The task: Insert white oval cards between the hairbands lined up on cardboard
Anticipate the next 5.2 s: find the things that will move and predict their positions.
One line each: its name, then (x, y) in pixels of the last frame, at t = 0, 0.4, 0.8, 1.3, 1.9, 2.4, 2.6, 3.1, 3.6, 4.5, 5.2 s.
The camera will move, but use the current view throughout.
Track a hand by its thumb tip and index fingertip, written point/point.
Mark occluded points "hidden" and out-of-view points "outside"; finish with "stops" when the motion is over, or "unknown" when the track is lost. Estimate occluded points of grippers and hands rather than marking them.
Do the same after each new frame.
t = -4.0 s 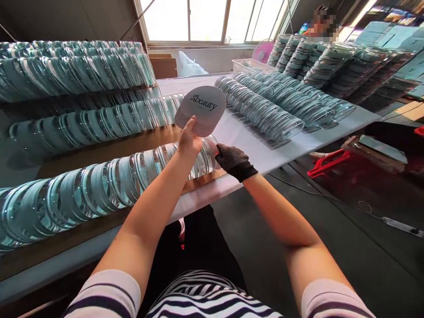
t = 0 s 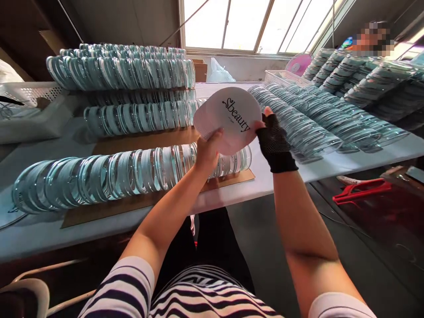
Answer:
stack of white oval cards: (227, 121) (211, 135) (199, 119) (198, 118) (197, 120) (155, 126) (169, 165) (169, 151) (169, 119) stops
white oval Sbeauty card: hidden (221, 133) (228, 177) (211, 159) hidden hidden hidden hidden hidden hidden hidden
white oval Sbeauty card: hidden hidden hidden hidden hidden hidden hidden (181, 148) (206, 181) (194, 163) hidden
left hand: (222, 128)/(218, 123) (205, 138)/(202, 135) (194, 121)/(192, 116) (192, 124)/(191, 118) (190, 124)/(189, 118) (157, 139)/(148, 129) (166, 172)/(159, 164) (164, 158)/(160, 151) (163, 124)/(162, 117) stops
right hand: (255, 126)/(256, 115) (242, 146)/(246, 138) (237, 178)/(237, 174) (218, 164)/(218, 163) (207, 169)/(205, 172) (233, 153)/(230, 148) (193, 177)/(199, 152) (193, 162)/(197, 152) (215, 190)/(218, 181) (203, 163)/(202, 163) (185, 170)/(182, 173)

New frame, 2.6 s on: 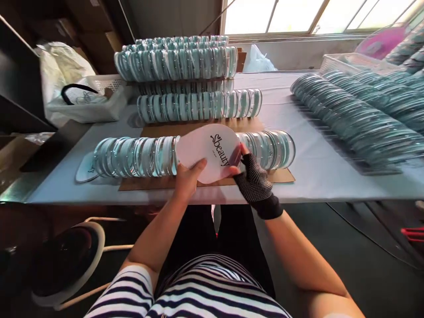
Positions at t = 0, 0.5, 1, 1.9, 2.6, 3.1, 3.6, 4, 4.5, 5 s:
stack of white oval cards: (208, 153) (211, 139) (211, 108) (210, 110) (211, 110) (60, 135) (106, 143) (201, 156) (197, 106) (216, 110)
white oval Sbeauty card: hidden (222, 137) (241, 174) (229, 154) hidden hidden hidden hidden hidden hidden
white oval Sbeauty card: hidden hidden hidden hidden hidden hidden hidden hidden (269, 154) (230, 150)
row of clear hairbands: (193, 154) (193, 154) (193, 154) (193, 154) (193, 154) (200, 155) (222, 153) (213, 152) stops
left hand: (206, 158)/(198, 150) (206, 145)/(201, 138) (205, 113)/(204, 106) (205, 114)/(202, 107) (207, 113)/(203, 108) (74, 143)/(54, 137) (117, 146)/(106, 146) (201, 158)/(193, 153) (191, 112)/(190, 104) (209, 114)/(208, 108)
right hand: (231, 167)/(239, 144) (233, 152)/(237, 144) (253, 184)/(255, 176) (239, 156)/(237, 156) (221, 160)/(216, 163) (298, 146)/(297, 139) (315, 151)/(315, 149) (218, 171)/(229, 146) (273, 164)/(291, 153) (231, 158)/(238, 151)

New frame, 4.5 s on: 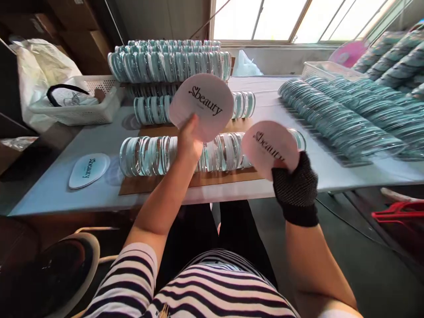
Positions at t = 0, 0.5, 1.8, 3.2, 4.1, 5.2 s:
stack of white oval cards: (201, 107) (217, 111) (221, 113) (196, 112) (198, 111) (173, 110)
white oval Sbeauty card: (270, 150) (232, 149) hidden hidden hidden hidden
left hand: (196, 113)/(194, 105) (211, 115)/(209, 109) (217, 120)/(213, 114) (191, 113)/(188, 108) (187, 111)/(185, 108) (166, 107)/(166, 102)
right hand: (275, 159)/(289, 149) (233, 156)/(238, 150) (253, 122)/(258, 108) (216, 158)/(223, 153) (212, 160)/(208, 159) (219, 180)/(222, 164)

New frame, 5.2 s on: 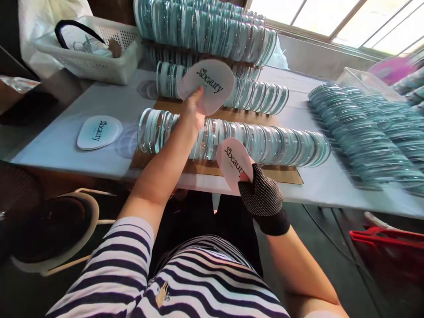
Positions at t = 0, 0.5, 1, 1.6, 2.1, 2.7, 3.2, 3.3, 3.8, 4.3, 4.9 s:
stack of white oval cards: (206, 87) (209, 88) (208, 89) (208, 88) (212, 99) (181, 78) (184, 86) (186, 84) (186, 86) (185, 86) (178, 80)
white oval Sbeauty card: (235, 165) (221, 145) hidden hidden hidden hidden hidden hidden hidden hidden hidden
white oval Sbeauty card: hidden hidden hidden hidden hidden (225, 158) (199, 143) (198, 145) hidden hidden hidden
left hand: (199, 81)/(200, 75) (204, 88)/(199, 79) (201, 82)/(198, 79) (204, 89)/(199, 81) (212, 105)/(204, 98) (174, 75)/(175, 67) (180, 82)/(175, 73) (181, 83)/(175, 75) (182, 82)/(177, 76) (180, 85)/(176, 75) (170, 80)/(172, 77)
right hand: (244, 176)/(248, 160) (227, 146)/(229, 147) (220, 149)/(223, 135) (217, 151)/(218, 137) (229, 129)/(245, 94) (240, 168)/(240, 150) (197, 148)/(205, 124) (198, 152)/(200, 129) (195, 153)/(200, 135) (198, 148)/(201, 121) (197, 145)/(199, 120)

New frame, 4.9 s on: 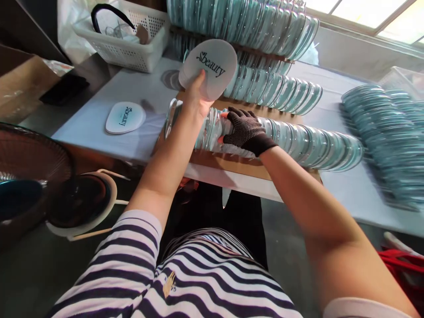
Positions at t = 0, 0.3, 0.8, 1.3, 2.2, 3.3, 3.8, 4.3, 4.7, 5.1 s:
stack of white oval cards: (208, 70) (212, 68) (207, 86) (186, 67) (183, 64) (185, 67) (182, 67) (186, 70) (151, 55) (153, 83)
white oval Sbeauty card: hidden hidden (221, 89) (218, 141) (199, 129) hidden hidden hidden hidden hidden
white oval Sbeauty card: hidden hidden hidden hidden hidden hidden hidden hidden (223, 68) (194, 133)
left hand: (200, 69)/(202, 66) (213, 69)/(206, 61) (210, 91)/(203, 87) (176, 63)/(179, 59) (172, 65)/(178, 59) (174, 68)/(179, 61) (171, 68)/(176, 62) (180, 72)/(174, 61) (148, 66)/(146, 54) (143, 85)/(147, 80)
right hand: (219, 139)/(224, 114) (226, 132)/(228, 117) (218, 118)/(232, 83) (228, 149)/(229, 121) (197, 142)/(206, 110) (197, 137)/(201, 119) (196, 135)/(201, 118) (214, 93)/(220, 65) (226, 101)/(251, 39) (205, 142)/(208, 110)

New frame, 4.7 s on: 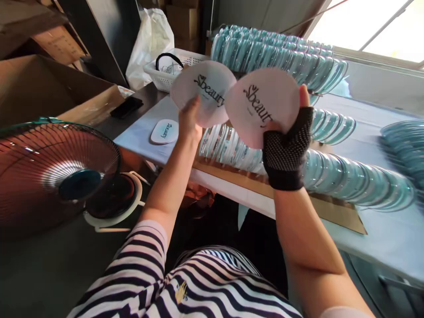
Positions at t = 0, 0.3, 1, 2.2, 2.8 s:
stack of white oval cards: (203, 93) (195, 109) (164, 132) stops
white oval Sbeauty card: (262, 108) (228, 153) (232, 151) hidden hidden
left hand: (199, 99)/(199, 91) (187, 110)/(190, 106) (194, 124)/(187, 114) (208, 130)/(212, 125) (210, 129)/(210, 123)
right hand: (263, 131)/(289, 91) (238, 162)/(243, 136) (241, 157)/(249, 131) (211, 145)/(216, 130) (214, 149)/(212, 128)

